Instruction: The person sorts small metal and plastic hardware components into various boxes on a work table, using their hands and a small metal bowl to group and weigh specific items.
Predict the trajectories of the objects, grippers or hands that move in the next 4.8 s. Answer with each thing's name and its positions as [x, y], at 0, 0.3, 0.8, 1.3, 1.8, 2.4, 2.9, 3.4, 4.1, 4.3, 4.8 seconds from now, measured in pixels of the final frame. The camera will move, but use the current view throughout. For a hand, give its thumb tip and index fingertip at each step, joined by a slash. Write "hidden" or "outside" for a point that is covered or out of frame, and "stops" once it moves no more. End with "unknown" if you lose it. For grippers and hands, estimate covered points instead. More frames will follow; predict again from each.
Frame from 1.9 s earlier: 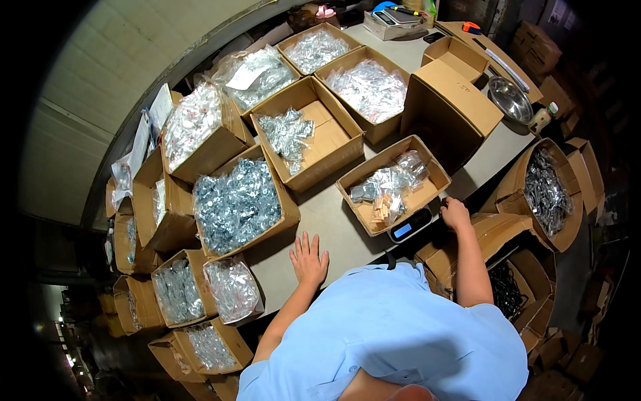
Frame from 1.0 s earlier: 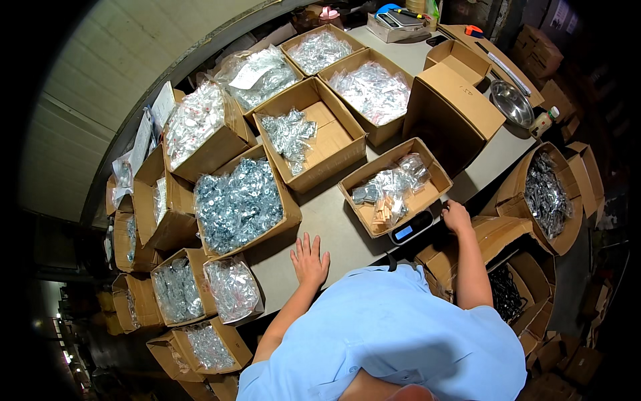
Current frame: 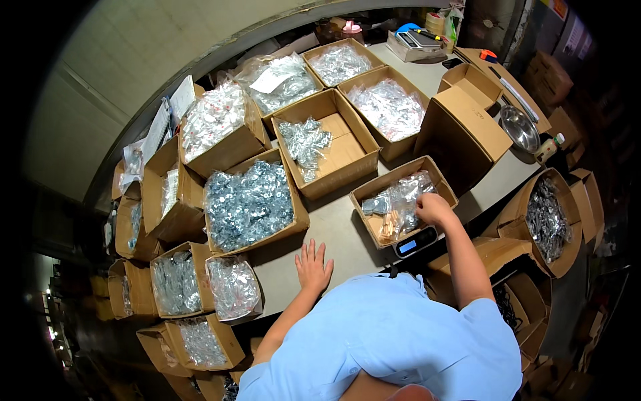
clear bag of round bluish metal fittings: [422, 208] [423, 202] [357, 239] [355, 249] [347, 252] [352, 239] [352, 239] [353, 239] [406, 202] [397, 209] [397, 209]
left hand: [330, 261]/[322, 245] [337, 250]/[331, 236] [361, 253]/[359, 231] [359, 257]/[356, 240] [335, 240]/[348, 242] [358, 261]/[352, 229] [358, 265]/[346, 229] [357, 264]/[347, 231] [354, 256]/[347, 238] stops
right hand: [420, 213]/[421, 209] [430, 202]/[435, 203] [383, 252]/[371, 223] [376, 248]/[371, 234] [375, 257]/[367, 239] [386, 247]/[377, 224] [386, 244]/[379, 223] [389, 248]/[380, 222] [435, 188]/[433, 177] [419, 199]/[412, 192] [389, 202]/[391, 189]

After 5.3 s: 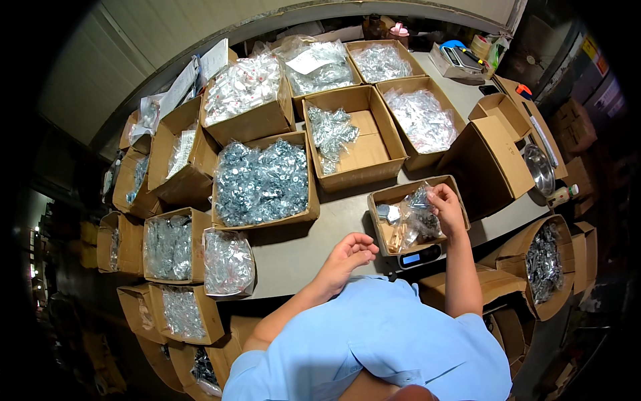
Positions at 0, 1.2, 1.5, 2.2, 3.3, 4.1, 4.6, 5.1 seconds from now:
clear bag of silver bolts: [421, 205] [368, 241] [364, 246] [371, 247] [409, 218] [424, 211] stops
left hand: [368, 253]/[370, 242] [348, 241]/[356, 238] [363, 251]/[358, 235] [359, 252]/[352, 227] [360, 255]/[357, 233] [405, 312]/[415, 298] [398, 322]/[404, 309] [392, 326]/[394, 312]
right hand: [427, 197]/[432, 198] [386, 248]/[379, 222] [383, 254]/[377, 233] [391, 246]/[382, 225] [423, 222]/[421, 202] [319, 268]/[316, 267] stops

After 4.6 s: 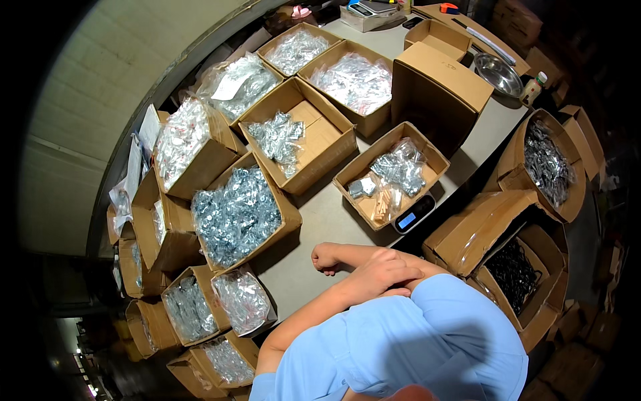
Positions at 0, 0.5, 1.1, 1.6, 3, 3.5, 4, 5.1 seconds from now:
small open cardboard box: [391, 175] [391, 175] [391, 175] [391, 175] [391, 175] [391, 175] [392, 175] [363, 182]
left hand: [411, 294]/[412, 278] [406, 300]/[404, 285] [357, 215]/[346, 207] [354, 203]/[338, 203] [356, 203]/[337, 204] [356, 204]/[337, 204] [356, 204]/[337, 205] [267, 209]/[285, 189]
right hand: [321, 267]/[322, 269] [322, 266]/[325, 268] [404, 250]/[400, 245] [452, 176]/[452, 175] [451, 167]/[452, 166] unknown

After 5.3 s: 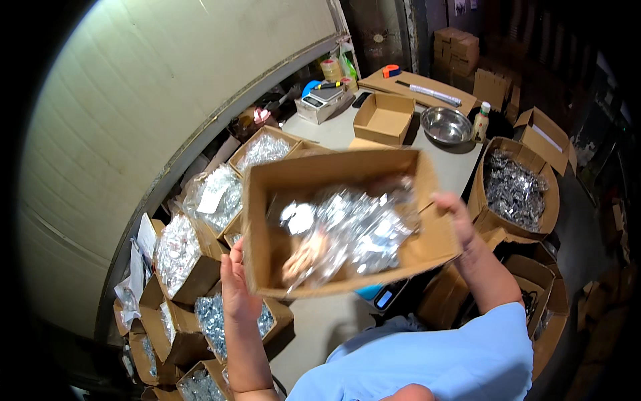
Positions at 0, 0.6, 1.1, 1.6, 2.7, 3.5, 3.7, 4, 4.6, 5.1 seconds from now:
small open cardboard box: [346, 221] [467, 107] [441, 98] [412, 122] [346, 276] stops
small clear packets of metal pins: hidden hidden hidden hidden hidden [332, 198] [322, 189] [305, 192] [258, 210] [276, 177]
left hand: [220, 251]/[249, 236] [326, 295]/[318, 291] [327, 289]/[317, 287] [318, 289]/[312, 282] [265, 274]/[257, 270] [268, 258]/[265, 258] [267, 260]/[264, 261] stops
right hand: [438, 193]/[415, 198] [473, 104]/[496, 94] [451, 121]/[448, 97] [489, 117]/[475, 105] [323, 192]/[330, 191] [333, 203]/[336, 198] [325, 185]/[329, 188] [297, 180]/[300, 179] [259, 198]/[263, 196] [274, 176]/[273, 174]

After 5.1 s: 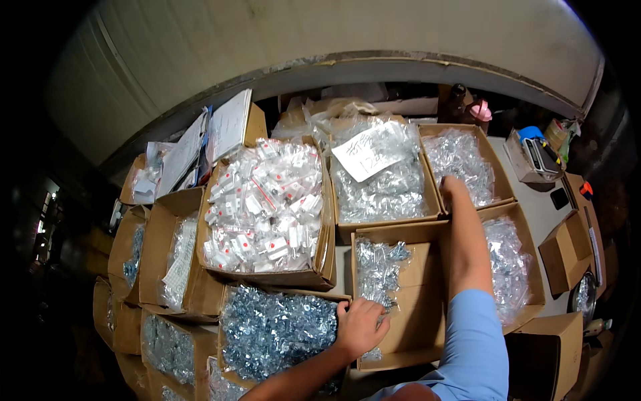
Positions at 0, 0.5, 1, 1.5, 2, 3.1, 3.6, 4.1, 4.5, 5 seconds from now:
small clear packets of metal pins: [445, 190] [460, 174] [420, 156] [455, 254] [447, 388] outside stops
bunch of small mixed hardware packets: hidden hidden hidden hidden hidden outside outside outside [250, 314] [277, 237]
left hand: [387, 319]/[381, 315] [389, 316]/[384, 313] [386, 317]/[381, 314] [393, 311]/[389, 309] [355, 357]/[354, 341] [244, 362]/[244, 361] [221, 369]/[228, 378] [185, 374]/[185, 375] [180, 279]/[178, 272] [212, 279]/[221, 275]
right hand: [443, 186]/[443, 181] [457, 161]/[458, 172] [420, 142]/[425, 143] [461, 252]/[462, 256] [463, 395]/[464, 384] outside/[309, 399] outside/[265, 399] outside/[226, 400] [239, 304]/[245, 301] [268, 233]/[277, 232]

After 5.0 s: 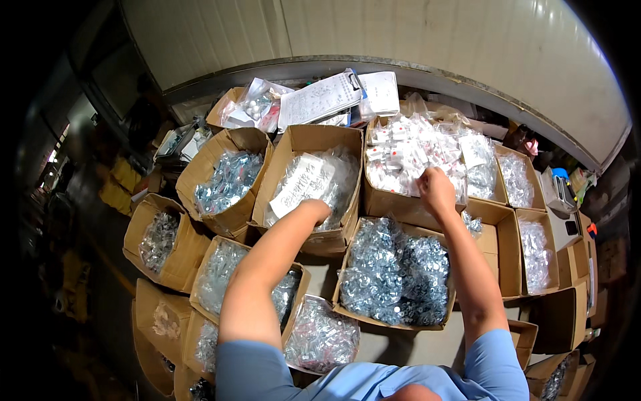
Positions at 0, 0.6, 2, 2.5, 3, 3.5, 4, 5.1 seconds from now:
bunch of small mixed hardware packets: [425, 184] [512, 334] hidden hidden hidden hidden hidden hidden
bunch of clear screw packets: hidden hidden [329, 345] [302, 327] [283, 311] [273, 343] [301, 375] hidden
small clear packet of screws: hidden hidden hidden [243, 365] [232, 362] [232, 365] [287, 369] hidden
left hand: [313, 219]/[319, 218] [331, 180]/[332, 185] [256, 371]/[246, 360] [246, 365]/[242, 364] [227, 357]/[231, 352] [230, 366]/[229, 350] [283, 377]/[270, 360] [190, 327]/[186, 322]
right hand: [419, 180]/[424, 181] [520, 326]/[516, 329] [327, 344]/[330, 338] [304, 316]/[312, 321] [280, 309]/[281, 303] [274, 332]/[266, 328] [313, 358]/[310, 357] [239, 192]/[239, 185]

